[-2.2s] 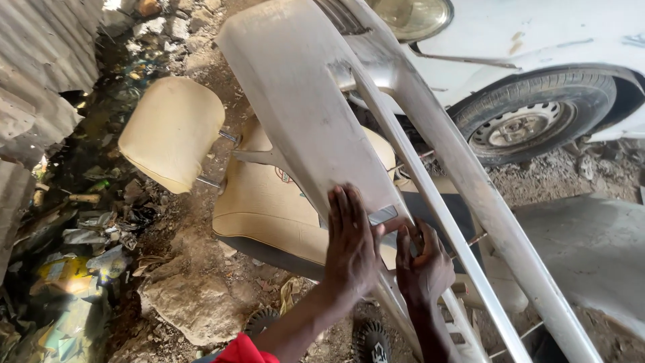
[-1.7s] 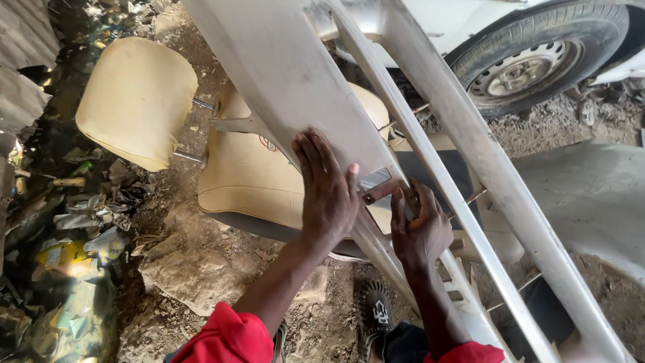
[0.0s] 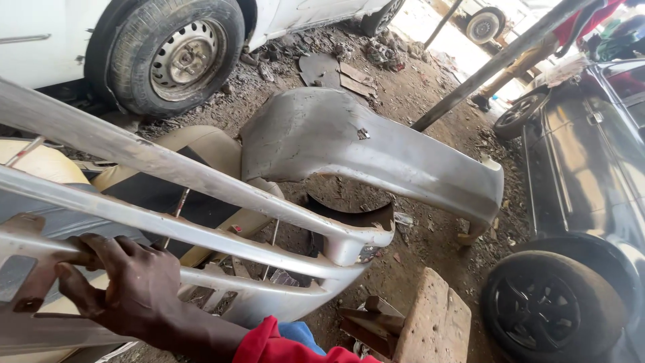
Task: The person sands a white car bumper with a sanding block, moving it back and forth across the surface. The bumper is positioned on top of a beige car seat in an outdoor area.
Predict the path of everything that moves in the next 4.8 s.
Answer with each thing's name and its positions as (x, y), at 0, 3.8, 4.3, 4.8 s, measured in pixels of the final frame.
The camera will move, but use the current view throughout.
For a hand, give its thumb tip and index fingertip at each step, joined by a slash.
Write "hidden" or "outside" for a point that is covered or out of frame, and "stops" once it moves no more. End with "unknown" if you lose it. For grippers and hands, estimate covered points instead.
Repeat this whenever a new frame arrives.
right hand: (61, 269)/(79, 242) (57, 274)/(73, 241) (105, 273)/(109, 232) (77, 256)/(88, 239)

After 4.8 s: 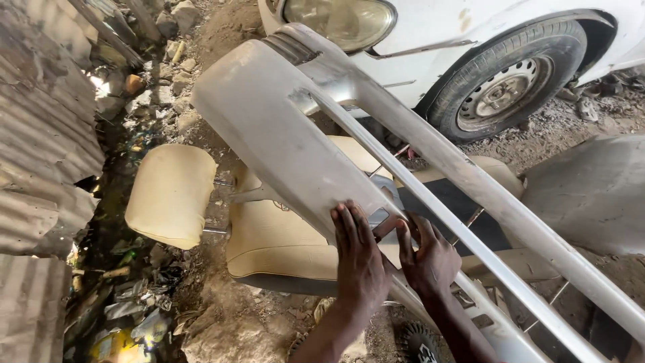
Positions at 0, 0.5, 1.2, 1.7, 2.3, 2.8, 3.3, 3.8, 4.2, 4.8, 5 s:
reddish-brown sandpaper piece: (348, 210) (336, 199) (345, 213) (347, 213) (337, 200) (336, 198) (343, 198) (339, 198) (329, 187) (348, 205) (351, 205)
left hand: (381, 260)/(352, 206) (363, 233)/(340, 196) (376, 242)/(350, 209) (358, 246)/(348, 206) (355, 233)/(348, 196) (355, 225)/(346, 192) (363, 227)/(345, 193) (355, 221)/(338, 191) (336, 219)/(327, 186) (357, 230)/(349, 198) (363, 229)/(353, 197)

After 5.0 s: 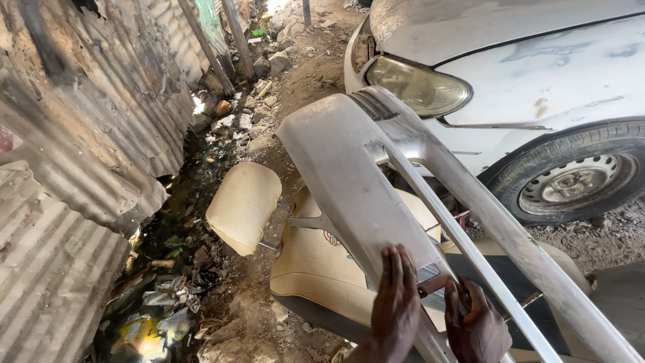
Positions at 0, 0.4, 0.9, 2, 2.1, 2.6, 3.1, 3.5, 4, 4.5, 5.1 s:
reddish-brown sandpaper piece: (398, 255) (405, 266) (402, 260) (393, 259) (384, 246) (394, 259) (387, 245) (386, 244) (378, 240) (376, 238) (376, 253)
left hand: (405, 281)/(402, 248) (419, 301)/(410, 266) (416, 295)/(409, 257) (415, 298)/(397, 256) (403, 279)/(389, 244) (413, 304)/(397, 255) (411, 261)/(386, 242) (410, 263)/(385, 237) (402, 269)/(386, 236) (403, 259)/(379, 233) (406, 274)/(379, 246)

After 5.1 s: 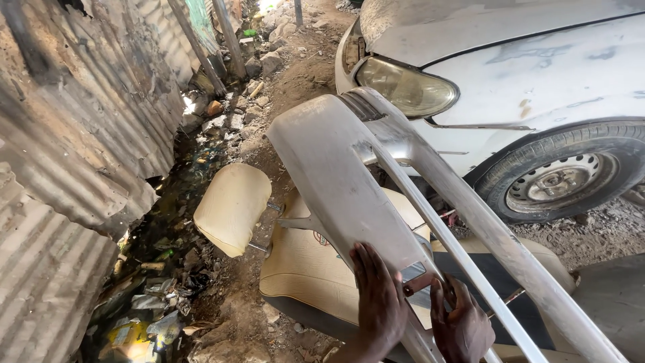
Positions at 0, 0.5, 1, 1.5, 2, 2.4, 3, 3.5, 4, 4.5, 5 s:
reddish-brown sandpaper piece: (365, 252) (365, 256) (369, 263) (372, 267) (371, 270) hidden hidden hidden hidden (348, 233) (360, 235)
left hand: (394, 273)/(368, 246) (396, 276)/(367, 250) (403, 279)/(370, 253) (409, 289)/(375, 261) (406, 289)/(372, 262) (402, 283)/(366, 263) (382, 264)/(352, 252) (383, 262)/(352, 247) (378, 249)/(349, 231) (381, 254)/(355, 228) (392, 260)/(370, 231)

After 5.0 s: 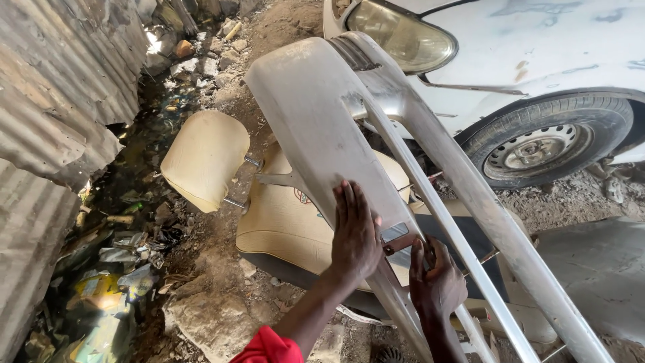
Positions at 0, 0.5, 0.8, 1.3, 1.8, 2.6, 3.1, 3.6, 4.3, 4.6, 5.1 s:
reddish-brown sandpaper piece: (346, 192) (346, 191) (353, 208) (345, 204) (344, 201) (349, 197) (346, 202) (347, 205) (329, 184) (348, 211) (362, 210)
left hand: (377, 218)/(357, 188) (379, 216)/(355, 187) (386, 233)/(361, 201) (381, 224)/(351, 193) (381, 221)/(351, 191) (383, 221)/(357, 191) (383, 225)/(354, 196) (385, 228)/(355, 199) (366, 203)/(335, 177) (388, 232)/(355, 203) (397, 237)/(371, 203)

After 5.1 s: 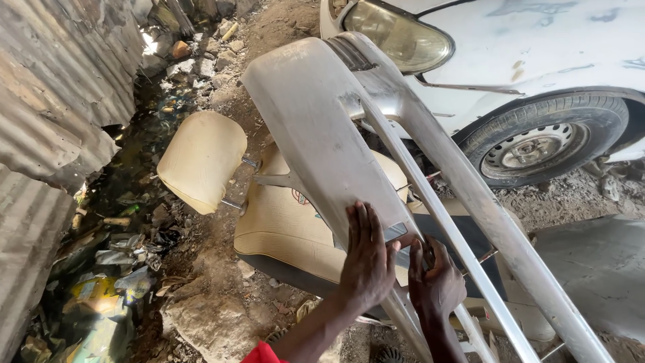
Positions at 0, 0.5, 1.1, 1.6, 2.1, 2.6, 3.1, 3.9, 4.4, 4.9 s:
reddish-brown sandpaper piece: (360, 212) (362, 210) (360, 190) (365, 190) (359, 185) (366, 188) (378, 217) (442, 231) (432, 233) (407, 231)
left hand: (395, 238)/(368, 205) (400, 236)/(371, 203) (396, 220)/(371, 186) (385, 224)/(374, 187) (386, 218)/(368, 182) (391, 222)/(376, 186) (361, 203)/(367, 194) (370, 231)/(351, 192) (363, 219)/(340, 188) (359, 216)/(375, 191)
right hand: (417, 241)/(423, 238) (415, 241)/(423, 238) (415, 244)/(421, 240) (416, 245)/(420, 240) (416, 246)/(421, 241) (415, 245)/(421, 241) (377, 245)/(404, 226) (438, 243)/(443, 250) (433, 245)/(440, 253) (416, 245)/(422, 255)

